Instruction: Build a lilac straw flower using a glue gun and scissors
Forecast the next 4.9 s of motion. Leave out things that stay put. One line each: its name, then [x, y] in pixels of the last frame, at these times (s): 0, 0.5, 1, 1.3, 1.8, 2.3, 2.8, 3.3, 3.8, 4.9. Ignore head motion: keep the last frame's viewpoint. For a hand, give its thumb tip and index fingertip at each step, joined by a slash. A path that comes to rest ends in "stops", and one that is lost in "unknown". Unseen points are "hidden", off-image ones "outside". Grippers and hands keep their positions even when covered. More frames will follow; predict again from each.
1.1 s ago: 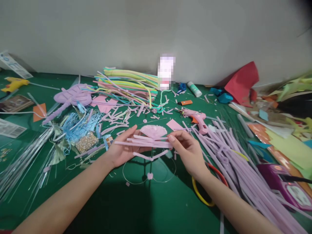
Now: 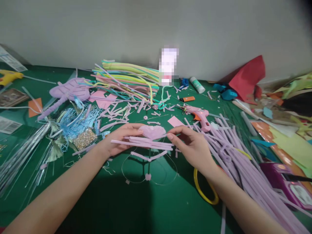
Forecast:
lilac pipe-cleaner flower on wire frame: [151, 144] [147, 143] [145, 143] [149, 144] [150, 147] [149, 148] [154, 150] [157, 149] [159, 149] [160, 152]
left hand: [146, 133]/[151, 131] [152, 135]/[148, 135] [151, 142]/[147, 136] [154, 146]/[152, 139] [156, 155]/[154, 140] [152, 154]/[154, 144] [143, 151]/[139, 152] [151, 143]/[146, 136] [155, 144]/[152, 137] [157, 144]/[156, 144]
right hand: [167, 134]/[167, 136] [161, 138]/[162, 141] [159, 144]/[159, 141] [156, 144]/[158, 142] [158, 140]/[161, 143] [155, 142]/[157, 142] [151, 155]/[154, 147] [151, 154]/[155, 148] [155, 149]/[153, 144] [158, 153]/[156, 146]

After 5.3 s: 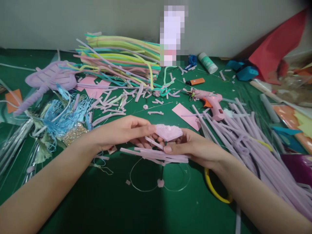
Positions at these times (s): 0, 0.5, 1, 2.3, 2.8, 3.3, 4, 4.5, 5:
lilac pipe-cleaner flower on wire frame: [165, 149] [157, 144] [150, 146] [156, 144] [156, 145] [153, 145] [154, 146] [153, 144] [152, 144]
left hand: [162, 136]/[159, 141] [145, 138]/[141, 140] [159, 142]/[151, 134] [158, 141]/[157, 132] [167, 142]/[157, 132] [164, 142]/[153, 132] [164, 146]/[156, 136] [166, 142]/[154, 134] [164, 141]/[152, 134]
right hand: [164, 151]/[159, 142] [166, 136]/[164, 132] [167, 140]/[166, 137] [164, 138]/[167, 129] [166, 134]/[166, 132] [166, 147]/[169, 139] [160, 144]/[164, 128] [163, 131]/[164, 129] [165, 132]/[169, 133]

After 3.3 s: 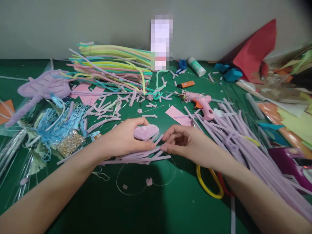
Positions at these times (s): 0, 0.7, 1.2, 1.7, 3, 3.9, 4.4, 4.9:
left hand: [157, 145]/[147, 136] [157, 149]/[150, 139] [159, 145]/[148, 138] [157, 144]/[146, 137] [160, 148]/[152, 140] [160, 151]/[152, 138] [161, 138]/[154, 137] [156, 154]/[150, 134]
right hand: [159, 150]/[163, 141] [153, 147]/[158, 131] [156, 134]/[157, 132] [158, 135]/[162, 136] [153, 141]/[159, 142] [152, 143]/[157, 143] [153, 140]/[156, 135] [161, 158]/[167, 155]

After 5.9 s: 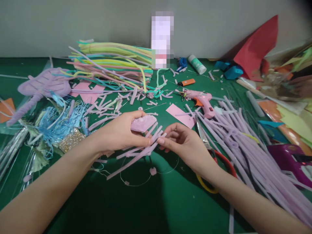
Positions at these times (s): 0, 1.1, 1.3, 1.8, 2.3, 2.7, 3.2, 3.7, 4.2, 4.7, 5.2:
lilac pipe-cleaner flower on wire frame: [148, 140] [147, 143] [147, 144] [146, 143] [147, 143] [150, 144] [148, 144] [148, 145] [151, 145] [145, 149] [142, 150]
left hand: [155, 143]/[149, 125] [154, 145]/[149, 134] [154, 146]/[149, 135] [154, 145]/[151, 133] [157, 145]/[152, 133] [159, 146]/[153, 133] [159, 145]/[153, 133] [159, 146]/[152, 132] [159, 145]/[155, 128] [140, 142]/[144, 127] [135, 135]/[144, 127]
right hand: [156, 141]/[164, 137] [161, 146]/[154, 146] [161, 147]/[155, 148] [161, 149]/[153, 146] [162, 145]/[156, 141] [155, 143]/[160, 135] [168, 141]/[165, 142] [163, 136]/[165, 150] [162, 143]/[165, 145] [154, 152]/[150, 153] [129, 161]/[127, 161]

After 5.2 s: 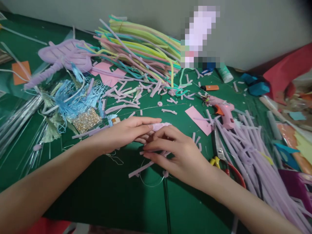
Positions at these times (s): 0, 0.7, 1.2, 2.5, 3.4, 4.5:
left hand: [157, 128]/[164, 121] [152, 149]/[164, 121] [155, 137]/[164, 123] [152, 135]/[163, 127] [151, 136]/[163, 127] [159, 134]/[158, 128]
right hand: [148, 153]/[145, 152] [153, 153]/[151, 151] [160, 144]/[154, 142] [163, 136]/[161, 137] [165, 130]/[164, 122] [163, 148]/[162, 151]

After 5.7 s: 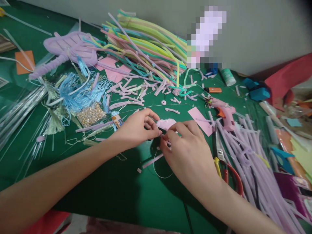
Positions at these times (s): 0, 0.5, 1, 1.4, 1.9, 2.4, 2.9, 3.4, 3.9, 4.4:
lilac pipe-cleaner flower on wire frame: [167, 140] [167, 139] [168, 140] [170, 141] [172, 142] [174, 142] [181, 150] [183, 153] [183, 151] [183, 147]
left hand: [162, 134]/[158, 123] [161, 125]/[159, 123] [160, 129]/[159, 125] [162, 128]/[161, 124] [160, 140]/[162, 128] [161, 138]/[160, 127] [163, 137]/[164, 130] [168, 145]/[163, 143] [165, 157]/[155, 150] [177, 155]/[168, 132]
right hand: [167, 137]/[166, 140] [170, 148]/[166, 149] [166, 141]/[162, 143] [174, 136]/[170, 135] [167, 140]/[163, 140] [164, 146]/[165, 126] [170, 147]/[169, 134] [174, 151]/[167, 137] [173, 140]/[170, 138] [171, 133]/[170, 128]

